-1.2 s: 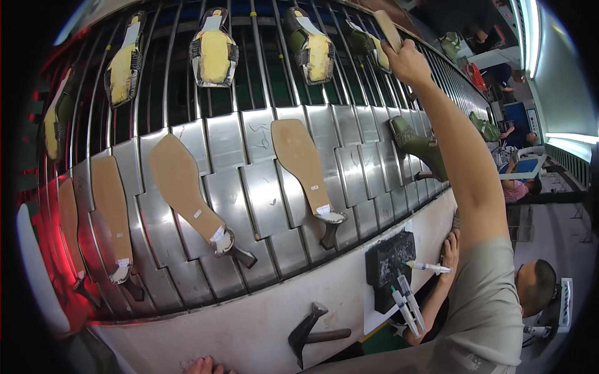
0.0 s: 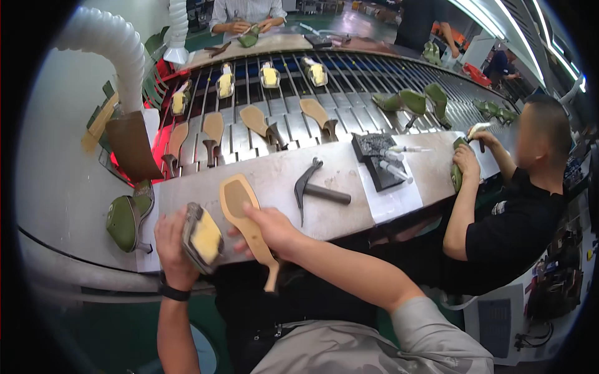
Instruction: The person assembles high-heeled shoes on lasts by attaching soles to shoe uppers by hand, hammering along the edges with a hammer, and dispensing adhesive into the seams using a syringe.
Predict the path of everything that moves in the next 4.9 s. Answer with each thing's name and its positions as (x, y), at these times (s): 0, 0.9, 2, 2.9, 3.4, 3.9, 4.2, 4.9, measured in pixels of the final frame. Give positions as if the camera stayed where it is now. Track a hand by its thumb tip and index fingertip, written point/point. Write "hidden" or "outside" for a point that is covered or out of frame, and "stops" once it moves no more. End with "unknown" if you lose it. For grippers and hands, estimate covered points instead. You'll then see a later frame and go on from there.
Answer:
shoe upper on green last: (202, 238) (235, 258) (207, 201) (205, 201) (227, 225) (215, 242) (226, 244) (235, 253)
tan sole with high heel: (251, 229) (279, 183) (307, 237) (307, 244) (312, 271) (272, 262) (265, 262) (271, 269)
left hand: (203, 237)/(186, 208) (258, 267)/(269, 258) (172, 187)/(186, 166) (169, 157)/(189, 144) (221, 207)/(223, 176) (221, 259)/(238, 200) (249, 268)/(249, 206) (208, 233)/(257, 216)
right hand: (241, 206)/(233, 223) (295, 155)/(289, 155) (361, 249)/(332, 244) (304, 272)/(298, 278) (298, 285)/(285, 280) (271, 266)/(259, 283) (274, 266)/(260, 281) (280, 278)/(270, 294)

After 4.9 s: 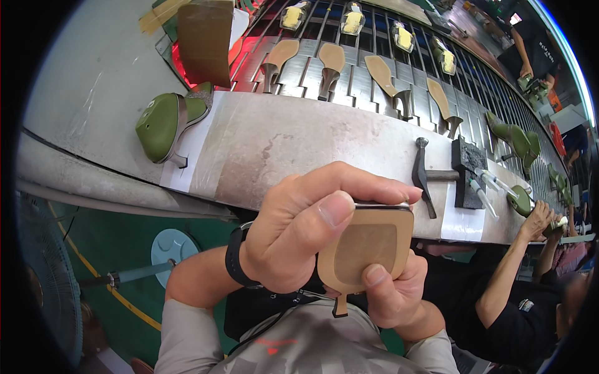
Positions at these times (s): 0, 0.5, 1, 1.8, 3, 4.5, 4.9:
shoe upper on green last: (354, 229) (325, 247) (349, 157) (357, 161) (306, 232) (310, 202) (309, 201)
tan sole with high heel: (363, 252) (347, 277) (395, 158) (396, 169) (299, 276) (323, 221) (322, 218)
left hand: (341, 196)/(390, 193) (363, 252)/(348, 234) (383, 155)/(374, 97) (392, 168)/(387, 118) (303, 306)/(296, 221) (290, 134)/(335, 165) (292, 133)/(336, 162)
right hand: (361, 262)/(340, 273) (320, 294)/(316, 293) (398, 174)/(377, 170) (396, 183)/(375, 180) (328, 261)/(347, 249) (336, 220)/(340, 205) (333, 207)/(338, 194)

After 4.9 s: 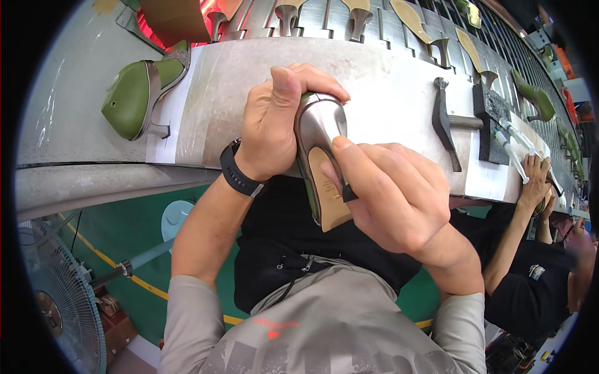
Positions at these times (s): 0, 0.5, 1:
shoe upper on green last: (311, 150) (324, 127) (341, 133)
tan sole with high heel: (329, 170) (348, 128) (370, 129)
left hand: (279, 62)/(343, 99) (329, 13)/(363, 58) (381, 43)/(375, 55)
right hand: (342, 155)/(347, 139) (353, 83)/(357, 63) (357, 77)/(365, 81)

